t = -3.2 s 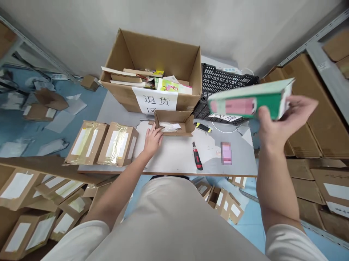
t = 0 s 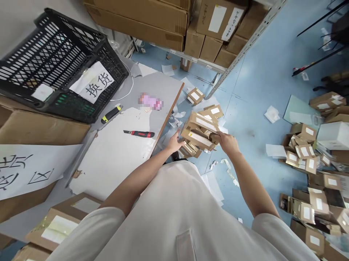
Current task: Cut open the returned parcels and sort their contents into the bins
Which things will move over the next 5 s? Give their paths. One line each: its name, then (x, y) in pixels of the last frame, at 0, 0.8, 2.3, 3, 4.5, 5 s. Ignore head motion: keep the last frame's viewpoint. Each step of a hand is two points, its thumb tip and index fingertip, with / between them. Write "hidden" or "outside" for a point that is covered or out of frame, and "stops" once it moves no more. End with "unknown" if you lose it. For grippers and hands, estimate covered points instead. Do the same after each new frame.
taped cardboard parcel: (65, 223) (65, 223) (116, 163) (110, 166) (110, 164) (107, 165)
left hand: (186, 144)/(181, 131) (110, 176)/(101, 178) (112, 189)/(105, 186) (101, 187)/(99, 185) (98, 188)/(95, 186) (98, 191)/(100, 186)
right hand: (216, 135)/(215, 135) (146, 138)/(144, 135) (127, 159)/(121, 149) (117, 158)/(116, 151) (117, 142)/(119, 143) (119, 154)/(118, 151)

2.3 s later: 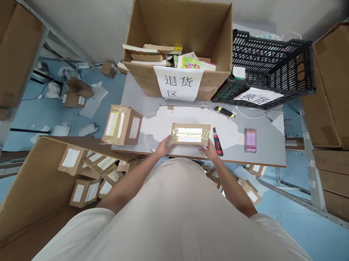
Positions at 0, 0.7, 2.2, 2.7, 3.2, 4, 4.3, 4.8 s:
left hand: (174, 145)/(172, 136) (178, 140)/(175, 134) (178, 139)/(175, 132) (177, 142)/(175, 137) (175, 131)/(172, 139) (175, 146)/(174, 143) (174, 131)/(172, 140) (179, 136)/(175, 131)
right hand: (200, 148)/(204, 137) (203, 143)/(204, 136) (214, 137)/(209, 134) (206, 143)/(205, 138) (205, 134)/(203, 140) (204, 149)/(202, 142) (209, 133)/(208, 140) (215, 140)/(217, 137)

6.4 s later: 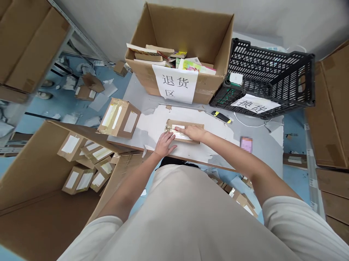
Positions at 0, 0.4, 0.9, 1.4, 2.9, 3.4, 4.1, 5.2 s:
red and black utility knife: (181, 130) (183, 130) (198, 130) (197, 132) (166, 145) (148, 138) (149, 148) (169, 137)
left hand: (176, 146)/(176, 136) (175, 144)/(176, 136) (170, 140)/(175, 137) (172, 141)/(177, 136) (178, 139)/(178, 121) (168, 142)/(169, 132) (176, 114)/(180, 109) (175, 144)/(175, 124)
right hand: (185, 132)/(174, 128) (188, 133)/(177, 129) (210, 135)/(199, 133) (220, 148)/(219, 137) (202, 161)/(207, 150) (188, 136)/(190, 135) (184, 151)/(186, 152) (199, 149)/(201, 138)

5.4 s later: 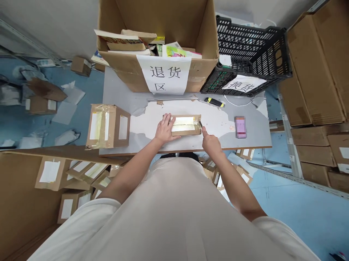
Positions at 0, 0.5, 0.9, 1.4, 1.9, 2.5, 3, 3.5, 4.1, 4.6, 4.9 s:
red and black utility knife: (202, 128) (202, 134) (215, 140) (204, 132) (201, 124) (200, 137) (205, 125) (187, 123) (185, 128) (219, 132) (211, 135)
left hand: (181, 138)/(175, 118) (181, 138)/(175, 119) (178, 140)/(170, 115) (166, 136)/(166, 133) (164, 127)/(164, 133) (166, 141)/(166, 136) (166, 128)/(164, 135) (173, 138)/(177, 135) (172, 138)/(176, 135) (173, 138)/(177, 135) (180, 142)/(177, 120)
right hand: (206, 140)/(204, 128) (209, 148)/(203, 135) (212, 148)/(215, 138) (197, 133)/(202, 132) (196, 125)/(200, 126) (194, 141)/(197, 138) (198, 127)/(202, 129) (192, 129)/(187, 120) (191, 130)/(179, 128) (229, 137)/(213, 130) (214, 141)/(212, 130)

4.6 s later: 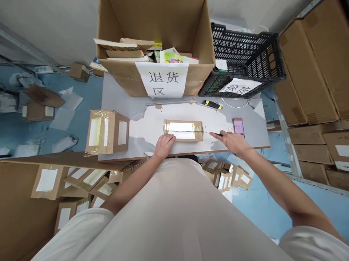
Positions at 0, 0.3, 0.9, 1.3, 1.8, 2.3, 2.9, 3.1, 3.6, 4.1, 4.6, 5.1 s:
red and black utility knife: (218, 135) (210, 137) (211, 136) (212, 138) (213, 140) (209, 145) (214, 157) (219, 154) (194, 131) (197, 136) (200, 143) (208, 122)
left hand: (173, 141)/(177, 138) (180, 145)/(176, 124) (180, 144)/(175, 122) (181, 144)/(175, 122) (181, 143)/(176, 122) (181, 141)/(177, 122) (181, 143)/(177, 122) (182, 142)/(176, 122) (177, 142)/(169, 131) (176, 132)/(170, 124) (173, 117)/(169, 113) (168, 137)/(159, 128)
right hand: (228, 140)/(212, 133) (213, 144)/(211, 132) (212, 141)/(210, 130) (211, 141)/(210, 131) (214, 143)/(209, 133) (212, 149)/(208, 138) (215, 160)/(210, 148) (217, 156)/(218, 143) (192, 131)/(194, 129) (197, 136)/(196, 136) (200, 140)/(199, 141) (206, 124)/(205, 123)

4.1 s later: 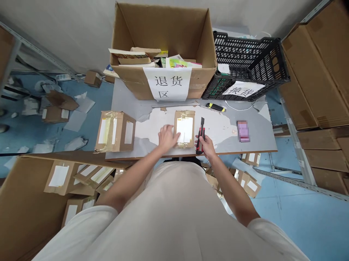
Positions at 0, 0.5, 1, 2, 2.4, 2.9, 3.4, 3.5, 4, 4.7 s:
red and black utility knife: (200, 136) (204, 140) (211, 121) (213, 135) (212, 145) (219, 142) (207, 130) (204, 133) stops
left hand: (179, 132)/(174, 125) (177, 118)/(173, 115) (171, 137)/(163, 128) (183, 140)/(179, 119) (183, 140)/(179, 119) (184, 140)/(179, 121) (178, 145)/(180, 135) (178, 145)/(180, 135) (176, 147)/(181, 135) (172, 142)/(172, 121)
right hand: (199, 136)/(199, 136) (202, 140)/(202, 142) (208, 125)/(208, 124) (215, 145)/(210, 135) (212, 153)/(210, 143) (218, 147)/(222, 139) (207, 132)/(211, 125) (200, 128)/(203, 118) (189, 113)/(191, 114) (191, 138)/(189, 138)

